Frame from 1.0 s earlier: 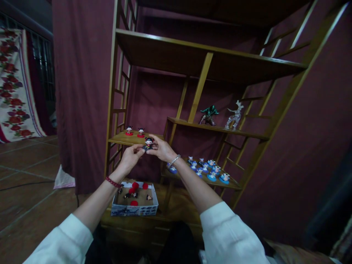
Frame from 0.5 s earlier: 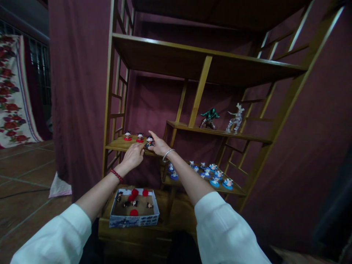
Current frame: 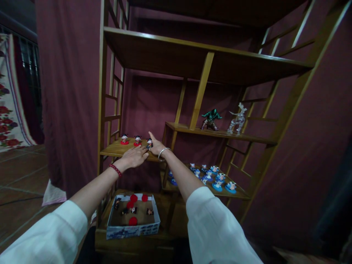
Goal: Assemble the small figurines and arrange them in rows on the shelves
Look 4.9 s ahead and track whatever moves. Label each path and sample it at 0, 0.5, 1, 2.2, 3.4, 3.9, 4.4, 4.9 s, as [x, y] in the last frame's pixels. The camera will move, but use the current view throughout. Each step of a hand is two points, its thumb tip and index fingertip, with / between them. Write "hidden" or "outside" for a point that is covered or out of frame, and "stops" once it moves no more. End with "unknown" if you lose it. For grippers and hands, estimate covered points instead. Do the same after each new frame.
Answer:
left hand: [149, 154]/[147, 149] [151, 153]/[148, 148] [151, 152]/[150, 148] [148, 150]/[146, 152] [130, 147]/[131, 146] [137, 146]/[136, 147] stops
right hand: [149, 149]/[150, 132] [149, 148]/[151, 131] [150, 148]/[152, 133] [151, 146]/[156, 136] [139, 148]/[135, 144] stops

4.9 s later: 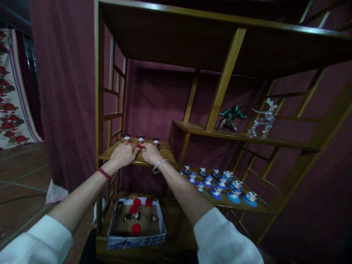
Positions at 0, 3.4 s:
left hand: [139, 148]/[137, 148] [129, 218]/[130, 215]
right hand: [143, 150]/[138, 149] [141, 220]/[136, 218]

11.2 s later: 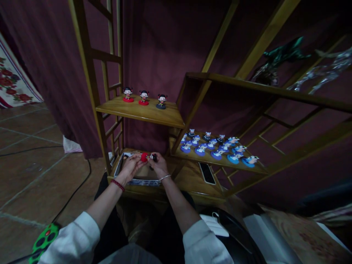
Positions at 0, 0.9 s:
left hand: [141, 157]/[141, 156] [141, 154]/[142, 149]

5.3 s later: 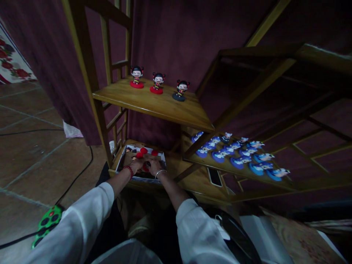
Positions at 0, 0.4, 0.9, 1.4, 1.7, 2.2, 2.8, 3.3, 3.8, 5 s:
small black-haired doll figurine: [147, 164] [149, 160] [148, 158] [154, 159] [157, 163] [155, 170] [166, 166] [184, 127] [198, 92] [188, 98]
round red figurine base: hidden [142, 162] [146, 165] [154, 166] [155, 172] [154, 180] [164, 177] [179, 142] [191, 109] [184, 107]
right hand: [149, 167]/[145, 161] [148, 164]/[147, 157] [151, 162]/[150, 154] [152, 167]/[153, 159] [153, 171]/[155, 163] [152, 183]/[155, 164] [160, 182]/[164, 162] [171, 153]/[178, 130] [179, 112]/[188, 92] [176, 110]/[185, 90]

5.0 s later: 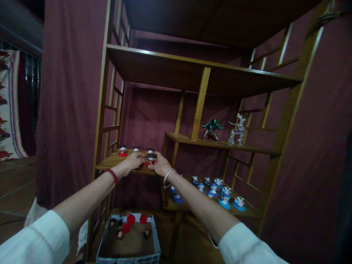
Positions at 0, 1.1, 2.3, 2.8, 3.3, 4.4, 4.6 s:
small black-haired doll figurine: [151, 159] [152, 158] [152, 159] [148, 156] [127, 154] [119, 154] [119, 154]
round red figurine base: [150, 164] [152, 163] [152, 164] [148, 161] [127, 159] [119, 160] [118, 160]
left hand: [146, 164]/[147, 158] [149, 165]/[151, 159] [149, 166]/[151, 157] [145, 164]/[148, 153] [123, 159]/[126, 151] [111, 160]/[115, 150] [111, 160]/[115, 151]

